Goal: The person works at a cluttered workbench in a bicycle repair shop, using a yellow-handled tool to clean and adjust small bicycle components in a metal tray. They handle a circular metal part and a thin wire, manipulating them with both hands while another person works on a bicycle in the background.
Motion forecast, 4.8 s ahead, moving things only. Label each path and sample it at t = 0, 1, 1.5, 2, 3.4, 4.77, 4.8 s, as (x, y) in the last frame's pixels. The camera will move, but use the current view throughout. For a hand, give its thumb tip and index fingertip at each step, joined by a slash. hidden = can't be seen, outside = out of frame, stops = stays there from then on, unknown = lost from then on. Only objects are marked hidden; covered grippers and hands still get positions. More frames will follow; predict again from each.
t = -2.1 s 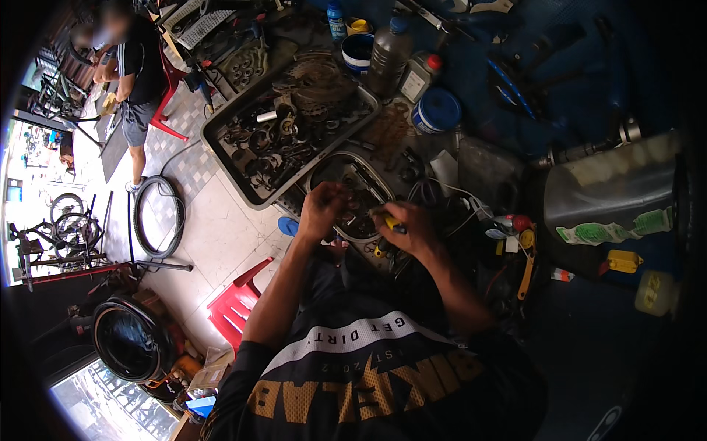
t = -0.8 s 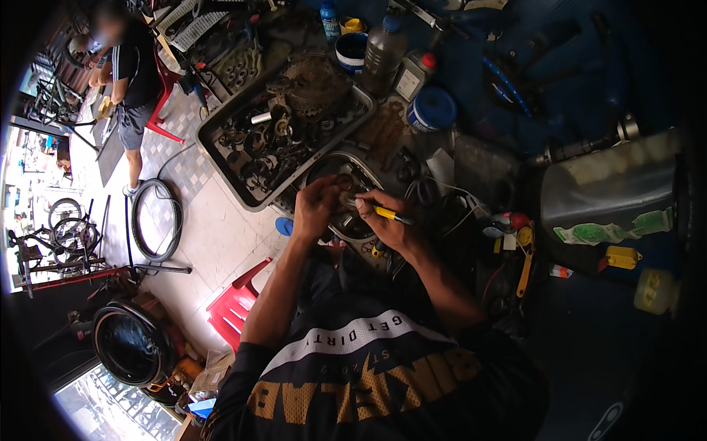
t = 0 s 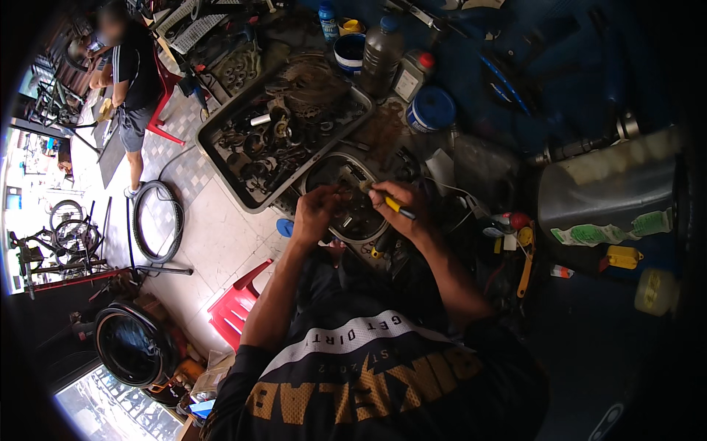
yellow-handled brush: (387, 200) (401, 202) (405, 206) (413, 203) (436, 202) (418, 194) (417, 194)
left hand: (337, 196)/(340, 190) (343, 186)/(337, 183) (364, 193)/(359, 202) (364, 200)/(360, 188) (392, 204)/(386, 195) (262, 103)/(261, 89) (275, 117)/(274, 103)
right hand: (364, 199)/(367, 189) (386, 191)/(388, 198) (393, 196)/(395, 201) (399, 190)/(401, 196) (414, 191)/(416, 194) (412, 189)/(405, 191) (409, 189)/(402, 189)

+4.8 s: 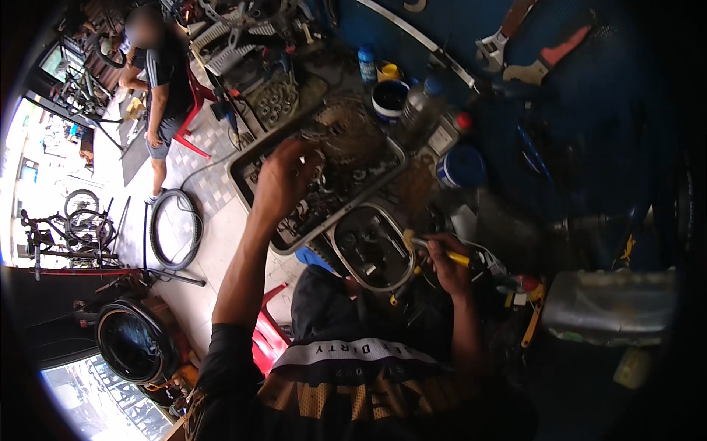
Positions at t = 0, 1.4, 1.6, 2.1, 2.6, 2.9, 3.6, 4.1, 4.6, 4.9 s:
yellow-handled brush: (440, 250) (395, 283) stops
metal bearing ring: hidden hidden (364, 209) (363, 221) (359, 220) (355, 219) (348, 220) (356, 214) stops
purple-handled knife: hidden hidden hidden (446, 210) (393, 239) (389, 234) (383, 235) (385, 234) (381, 230) (380, 230)
left hand: (311, 161)/(311, 146) (356, 214)/(358, 203) (352, 210)/(355, 194) (349, 215)/(351, 206) (346, 213)/(355, 200) (342, 213)/(354, 202) (338, 214)/(349, 202) (343, 213)/(352, 201) (347, 211)/(347, 203) (349, 213)/(348, 205)
right hand: (433, 243)/(426, 241) (441, 213)/(444, 206) (442, 211)/(445, 207) (437, 211)/(443, 199) (390, 247)/(382, 226) (385, 240)/(375, 218) (382, 241)/(372, 221) (385, 238)/(376, 220) (379, 237)/(370, 220) (379, 239)/(371, 222)

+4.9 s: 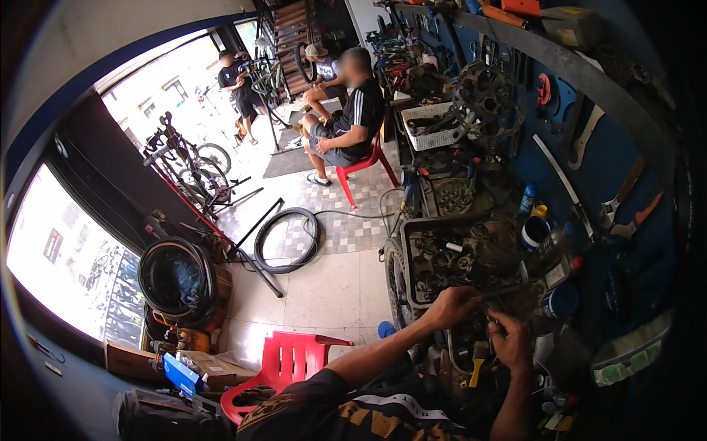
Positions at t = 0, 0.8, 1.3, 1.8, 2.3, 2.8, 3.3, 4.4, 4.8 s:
metal bearing ring: (482, 302) (479, 306) (479, 307) (466, 305) (468, 305) (467, 305) (468, 306) (464, 302) (461, 303)

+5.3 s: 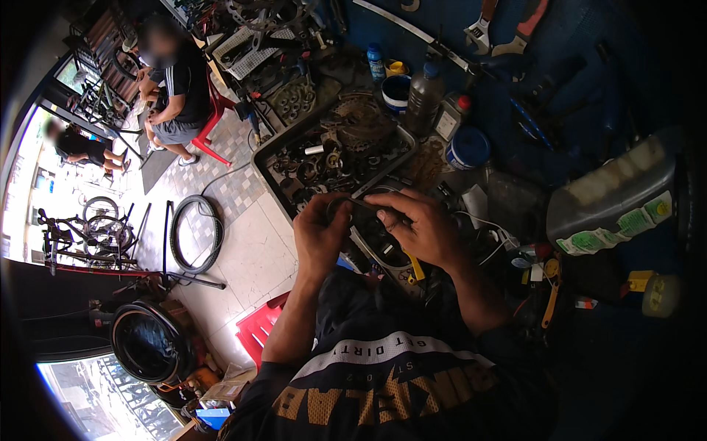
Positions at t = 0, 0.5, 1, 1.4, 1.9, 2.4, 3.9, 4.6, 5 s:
metal bearing ring: (338, 208) (336, 209) (336, 210) (335, 211) (339, 210) (339, 213) (331, 209) (321, 196) (303, 196)
purple-handled knife: (381, 209) (378, 206) (376, 205) (377, 205) (377, 205) (395, 207) (413, 199) (404, 256) (375, 223)
left hand: (348, 204)/(347, 198) (346, 205)/(345, 197) (344, 207)/(342, 199) (343, 208)/(342, 200) (344, 208)/(341, 200) (346, 210)/(340, 205) (338, 203)/(339, 193) (313, 194)/(307, 179) (308, 190)/(297, 186)
right hand: (383, 217)/(371, 197) (389, 218)/(374, 196) (383, 222)/(359, 199) (388, 220)/(355, 199) (382, 223)/(359, 199) (368, 225)/(365, 210) (407, 188)/(388, 175) (412, 265)/(395, 244) (390, 247)/(382, 219)

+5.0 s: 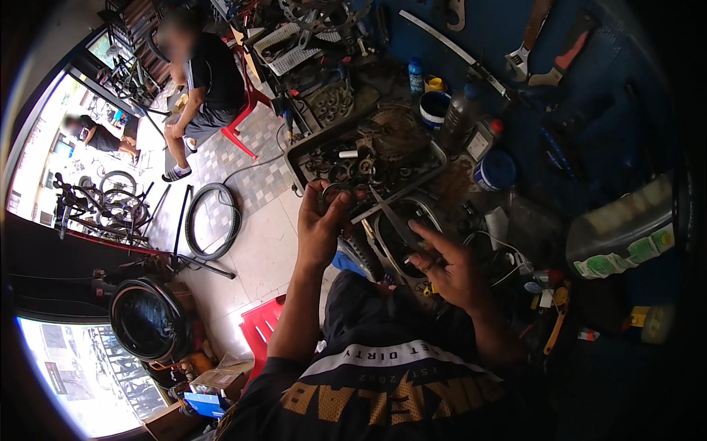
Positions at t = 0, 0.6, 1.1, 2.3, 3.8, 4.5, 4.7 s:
metal bearing ring: (338, 197) (332, 194) (326, 195) (325, 200) (291, 203) (302, 203) (307, 195)
purple-handled knife: (404, 232) (401, 220) (385, 214) (375, 215) (343, 218) stops
left hand: (344, 192)/(333, 186) (346, 190)/(336, 172) (340, 188)/(336, 177) (344, 197)/(331, 185) (304, 198)/(289, 199) (312, 198)/(306, 194) (313, 194)/(307, 196)
right hand: (416, 256)/(411, 228) (422, 241)/(404, 206) (418, 247)/(392, 214) (410, 256)/(382, 221) (380, 253)/(351, 221) (390, 260)/(358, 224) (388, 259)/(354, 225)

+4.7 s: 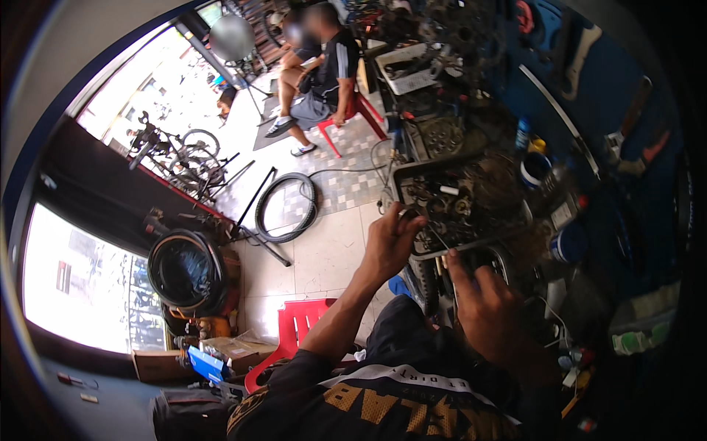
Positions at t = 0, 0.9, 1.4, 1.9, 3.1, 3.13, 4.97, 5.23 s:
metal bearing ring: (411, 217) (406, 218) (413, 216) (413, 220) (430, 230) (430, 231) (431, 247) (431, 242)
purple-handled knife: (446, 248) (449, 243) (455, 242) (468, 240) (486, 224) (487, 224) (498, 251) (498, 247)
left hand: (417, 218)/(410, 218) (419, 221)/(401, 229) (424, 219)/(415, 223) (430, 221)/(418, 229) (440, 227)/(421, 235) (440, 228)/(422, 235) (445, 240)/(447, 233) (445, 237)/(447, 230)
right hand: (466, 296)/(451, 257) (475, 279)/(456, 245) (481, 280)/(462, 246) (498, 265)/(477, 241) (498, 240)/(497, 228) (495, 238)/(494, 227) (480, 263)/(473, 239) (480, 259)/(476, 236)

